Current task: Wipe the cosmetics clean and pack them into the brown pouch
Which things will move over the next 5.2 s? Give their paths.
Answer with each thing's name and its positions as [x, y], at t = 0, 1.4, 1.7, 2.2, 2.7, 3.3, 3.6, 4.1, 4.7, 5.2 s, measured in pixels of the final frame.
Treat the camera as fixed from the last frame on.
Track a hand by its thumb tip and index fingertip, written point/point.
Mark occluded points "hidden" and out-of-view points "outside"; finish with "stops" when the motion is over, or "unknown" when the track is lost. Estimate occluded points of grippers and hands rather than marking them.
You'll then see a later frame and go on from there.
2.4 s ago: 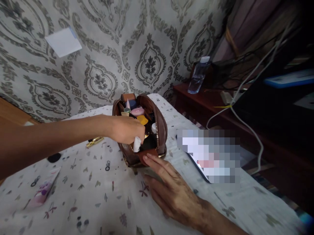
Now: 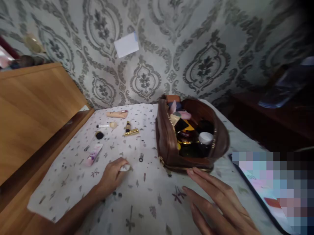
crumpled white wipe: [125, 168] [96, 126] [129, 174] [124, 161] [109, 166] [117, 177] [118, 167] [122, 173] [123, 163] [124, 175]
white tube with black cap: [103, 126] [100, 121] [136, 172] [134, 169] [122, 172] [117, 170] [116, 168] [118, 179] [119, 180] [126, 183]
left hand: [125, 170]/[129, 170] [95, 126]/[99, 124] [118, 169]/[133, 165] [129, 160]/[129, 159] [117, 154]/[120, 160] [125, 158]/[133, 164] [123, 161]/[128, 162] [127, 173]/[132, 170] [125, 167]/[129, 158] [121, 170]/[129, 164]
right hand: [198, 201]/[182, 191] [132, 164]/[131, 160] [135, 160]/[135, 166] [135, 165]/[139, 168] [132, 169]/[135, 165] [123, 174]/[128, 176] [121, 177]/[130, 179] [121, 182]/[133, 188] [132, 172]/[136, 170] [135, 178]/[136, 177]

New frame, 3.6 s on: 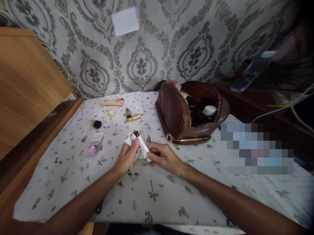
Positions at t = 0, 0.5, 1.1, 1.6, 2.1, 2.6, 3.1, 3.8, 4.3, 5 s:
crumpled white wipe: [133, 148] [141, 152] [136, 145] [141, 155] [146, 159] [122, 160] [126, 160] [123, 161] [135, 160] [121, 157]
white tube with black cap: [142, 144] [148, 153] [140, 158] [148, 159] [152, 160] [138, 157] [140, 158] [139, 159] [144, 160] [136, 155]
left hand: [141, 139]/[142, 143] [150, 150]/[148, 149] [140, 147]/[141, 139] [137, 150]/[143, 144] [142, 159]/[147, 153] [122, 155]/[125, 150] [122, 155]/[130, 147] [121, 157]/[126, 150] [131, 161]/[141, 154] [117, 152]/[123, 145]
right hand: [143, 154]/[148, 157] [143, 159]/[152, 165] [148, 150]/[150, 149] [148, 157]/[149, 156] [151, 156]/[150, 156] [148, 156]/[149, 156] [148, 159]/[148, 159] [148, 160]/[149, 161] [149, 159]/[149, 160] [147, 157]/[146, 156]

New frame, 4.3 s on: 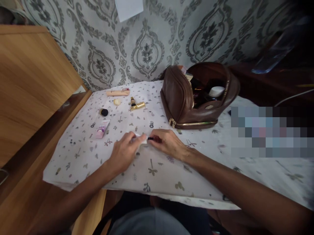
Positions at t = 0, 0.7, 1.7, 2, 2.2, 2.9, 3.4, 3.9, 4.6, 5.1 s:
crumpled white wipe: [137, 141] [125, 139] [131, 137] [149, 138] [135, 133] [152, 138] [126, 132] [137, 125] [151, 129] [146, 135]
white tube with black cap: [144, 138] [138, 135] [141, 134] [135, 131] [143, 135] [129, 132] [137, 136] [141, 137] [145, 136] [148, 135]
left hand: [133, 142]/[143, 136] [121, 134]/[127, 129] [125, 135]/[132, 127] [141, 145]/[148, 135] [130, 137]/[138, 128] [144, 135]/[145, 136] [127, 137]/[121, 138] [136, 123]/[139, 119] [148, 134]/[150, 119] [153, 143]/[146, 137]
right hand: [150, 141]/[151, 142] [149, 139]/[148, 139] [151, 140]/[150, 139] [152, 140]/[152, 141] [151, 139]/[151, 141] [148, 140]/[153, 141] [147, 139]/[151, 139] [146, 138]/[150, 135] stops

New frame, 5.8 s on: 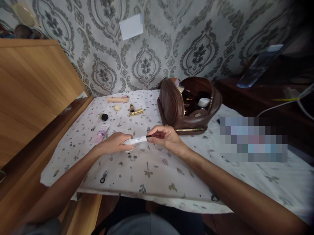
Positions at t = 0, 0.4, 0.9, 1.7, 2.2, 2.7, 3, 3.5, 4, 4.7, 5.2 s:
crumpled white wipe: [127, 142] [124, 137] [124, 128] [165, 116] [180, 109] [181, 108] [180, 109] [180, 109] [179, 111] [168, 118] [149, 135]
white tube with black cap: [137, 140] [138, 134] [138, 135] [203, 124] [239, 76] [196, 90] [186, 98] [184, 95] stops
left hand: [134, 147]/[127, 147] [130, 129]/[126, 135] [134, 122]/[128, 124] [174, 107]/[170, 105] [186, 107]/[187, 100] [184, 109]/[188, 100] [186, 109]/[188, 100] [187, 108]/[189, 99] [184, 108]/[187, 100] [173, 115]/[175, 104] [153, 133]/[155, 130]
right hand: [146, 141]/[148, 136] [148, 137]/[150, 135] [144, 146]/[150, 141] [200, 126]/[198, 122] [243, 63]/[234, 81] [199, 88]/[199, 91] [191, 97]/[189, 99] [194, 97]/[192, 86] [186, 93]/[183, 93] [192, 88]/[188, 89] [193, 117]/[187, 117]

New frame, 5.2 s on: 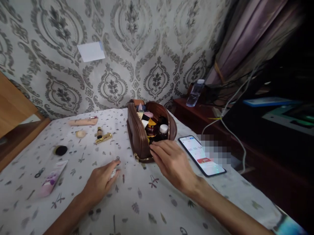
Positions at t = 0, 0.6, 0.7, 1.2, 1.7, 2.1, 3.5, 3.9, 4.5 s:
crumpled white wipe: [114, 172] [115, 170] [114, 171] [113, 169] [81, 157] [58, 148] [103, 164] [99, 167] [94, 170]
small jar with black lid: [61, 151] [61, 151] [61, 151] [61, 151] [62, 149] [62, 148] [111, 168] [101, 178] [102, 175]
left hand: [118, 170]/[121, 164] [119, 167]/[121, 165] [119, 168]/[121, 165] [111, 172]/[114, 167] [54, 146]/[60, 144] [64, 148]/[63, 142] [113, 156]/[110, 163] unknown
right hand: [153, 150]/[149, 149] [153, 159]/[147, 157] [150, 161]/[144, 158] [107, 171]/[102, 175] [104, 173]/[99, 177] [104, 175]/[100, 178] [105, 179]/[109, 165] [99, 187]/[99, 168] [100, 179]/[102, 163]

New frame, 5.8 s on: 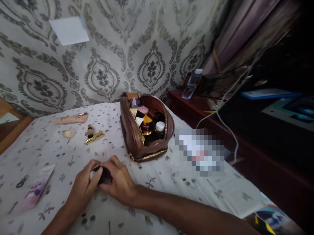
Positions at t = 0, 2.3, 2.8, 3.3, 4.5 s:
small jar with black lid: [102, 175] hidden [103, 193] [104, 198] [102, 194]
right hand: [98, 184]/[97, 168] [104, 192]/[101, 185] [100, 202]/[103, 185] [101, 211]/[105, 189] [103, 201]/[105, 190]

